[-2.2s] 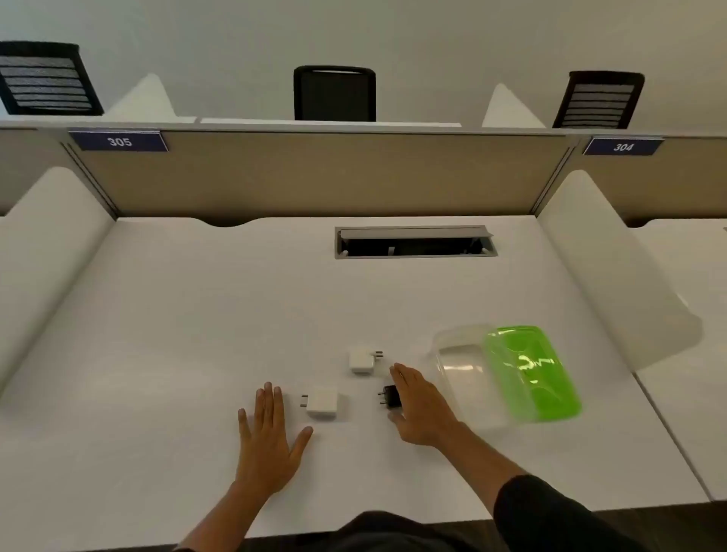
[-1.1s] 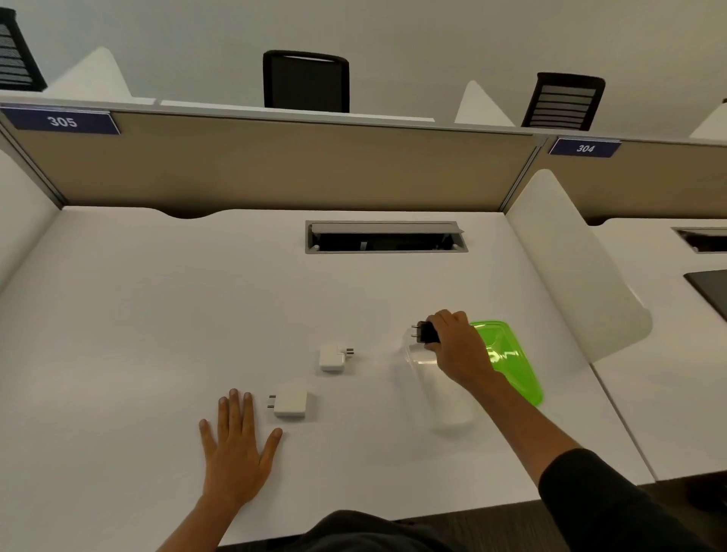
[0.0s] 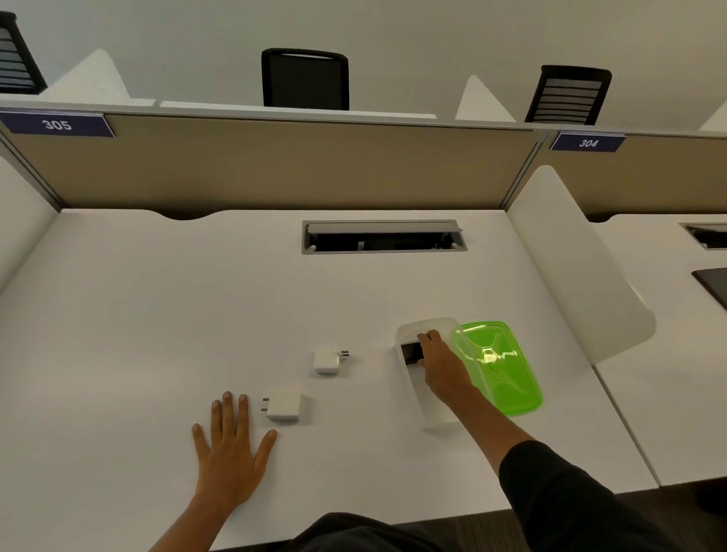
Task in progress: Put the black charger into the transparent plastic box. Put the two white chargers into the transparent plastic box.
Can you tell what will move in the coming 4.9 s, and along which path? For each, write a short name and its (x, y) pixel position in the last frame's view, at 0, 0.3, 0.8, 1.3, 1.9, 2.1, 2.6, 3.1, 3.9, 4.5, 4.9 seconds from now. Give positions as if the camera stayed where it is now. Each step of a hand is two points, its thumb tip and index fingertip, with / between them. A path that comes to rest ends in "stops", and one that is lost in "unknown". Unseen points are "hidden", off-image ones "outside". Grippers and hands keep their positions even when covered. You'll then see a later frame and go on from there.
white charger: (326, 360) (326, 360) (326, 360) (326, 361) (397, 314) (430, 333) (432, 377) stops
right hand: (433, 363)/(423, 338) (424, 343)/(423, 332) (337, 363)/(337, 333) (332, 377)/(334, 353) (396, 332)/(402, 304) (431, 352)/(435, 324) (436, 398)/(434, 368) (448, 392)/(432, 366) (356, 358)/(358, 335) (279, 422)/(286, 392) (280, 413)/(291, 385)

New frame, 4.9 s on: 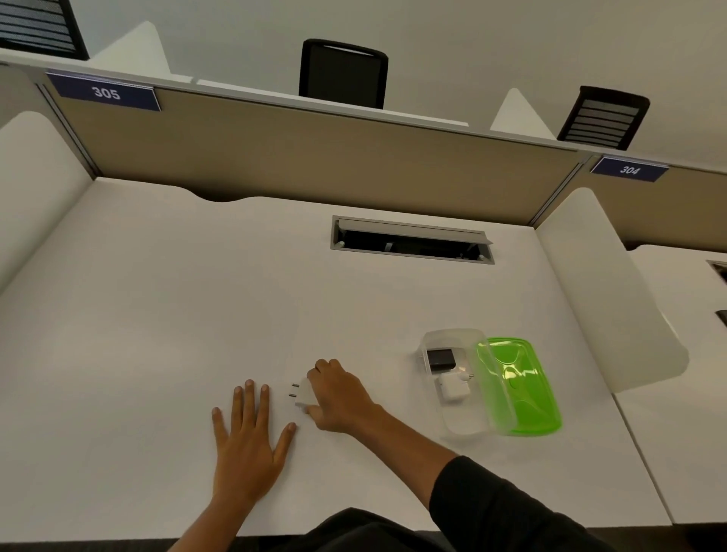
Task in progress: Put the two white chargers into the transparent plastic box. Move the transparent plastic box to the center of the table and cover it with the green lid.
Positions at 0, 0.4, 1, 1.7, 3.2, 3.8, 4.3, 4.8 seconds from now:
black charger: (441, 360) (441, 360) (441, 360) (441, 360) (441, 360) (443, 360) (373, 366) (341, 369)
white charger: (453, 387) (453, 387) (453, 387) (453, 387) (453, 387) (453, 383) (396, 371) (367, 364)
white charger: (309, 394) (404, 354) (464, 405) (464, 412) (473, 413) (471, 410) (424, 381) (395, 360)
transparent plastic box: (465, 382) (465, 382) (465, 382) (465, 382) (465, 382) (467, 379) (402, 367) (373, 362)
left hand: (289, 429)/(261, 390) (289, 428)/(261, 390) (289, 429)/(261, 391) (289, 428)/(261, 391) (413, 376)/(400, 360) (434, 371)/(417, 351) (384, 388)/(351, 356) (335, 383)/(313, 373)
right hand: (304, 407)/(316, 380) (396, 371)/(406, 347) (466, 425)/(459, 394) (474, 431)/(464, 400) (507, 422)/(515, 402) (506, 412)/(499, 404) (453, 364)/(440, 358) (419, 334)/(407, 330)

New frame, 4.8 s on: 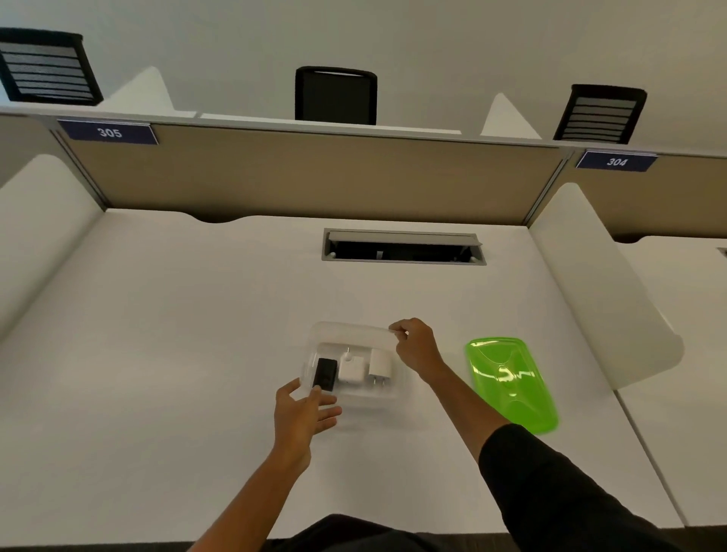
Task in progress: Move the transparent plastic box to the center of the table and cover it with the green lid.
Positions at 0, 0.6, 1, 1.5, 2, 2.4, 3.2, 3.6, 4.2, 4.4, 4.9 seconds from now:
green plastic lid: (510, 382) (510, 382) (510, 382) (507, 384) (507, 338) (444, 297) (361, 351) (356, 358) stops
left hand: (319, 387)/(299, 379) (300, 384)/(296, 385) (300, 381)/(296, 382) (300, 381)/(296, 382) (292, 379)/(284, 376) (323, 346)/(314, 330) (316, 368)/(309, 350) (315, 378)/(304, 357) (315, 377)/(306, 356) (316, 377)/(309, 353) (313, 370)/(309, 361)
right hand: (404, 336)/(393, 333) (426, 349)/(424, 339) (495, 426)/(495, 396) (515, 443)/(513, 432) (542, 355)/(538, 344) (510, 293)/(504, 288) (400, 348)/(410, 342) (394, 357)/(404, 350) (391, 359)/(401, 353) (391, 358)/(398, 357) (395, 352)/(399, 351)

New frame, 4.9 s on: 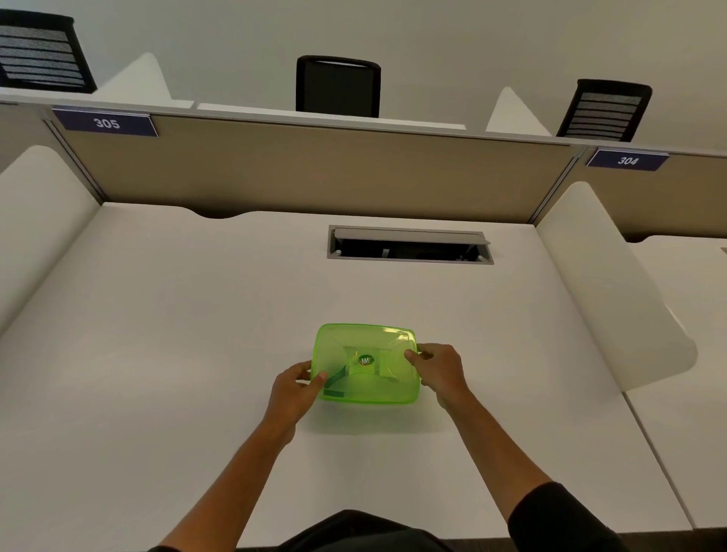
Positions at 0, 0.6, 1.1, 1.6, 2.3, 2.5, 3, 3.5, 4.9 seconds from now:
transparent plastic box: (365, 373) (365, 373) (365, 373) (365, 373) (365, 373) (365, 373) (365, 373) (365, 369) (353, 271)
green plastic lid: (365, 363) (367, 359) (367, 359) (367, 358) (366, 358) (366, 358) (366, 357) (365, 357) (354, 263)
left hand: (323, 373)/(318, 364) (324, 331)/(322, 332) (322, 327)/(317, 356) (322, 323)/(324, 349) (318, 322)/(323, 347) (319, 322)/(325, 350) (322, 348)/(319, 353) (320, 376)/(313, 372) (319, 288)/(322, 274)
right hand: (406, 355)/(409, 354) (414, 334)/(410, 336) (412, 335)/(413, 336) (412, 334)/(412, 335) (410, 335)/(411, 335) (410, 335)/(411, 337) (409, 362)/(416, 366) (403, 388)/(413, 386) (388, 292)/(395, 286)

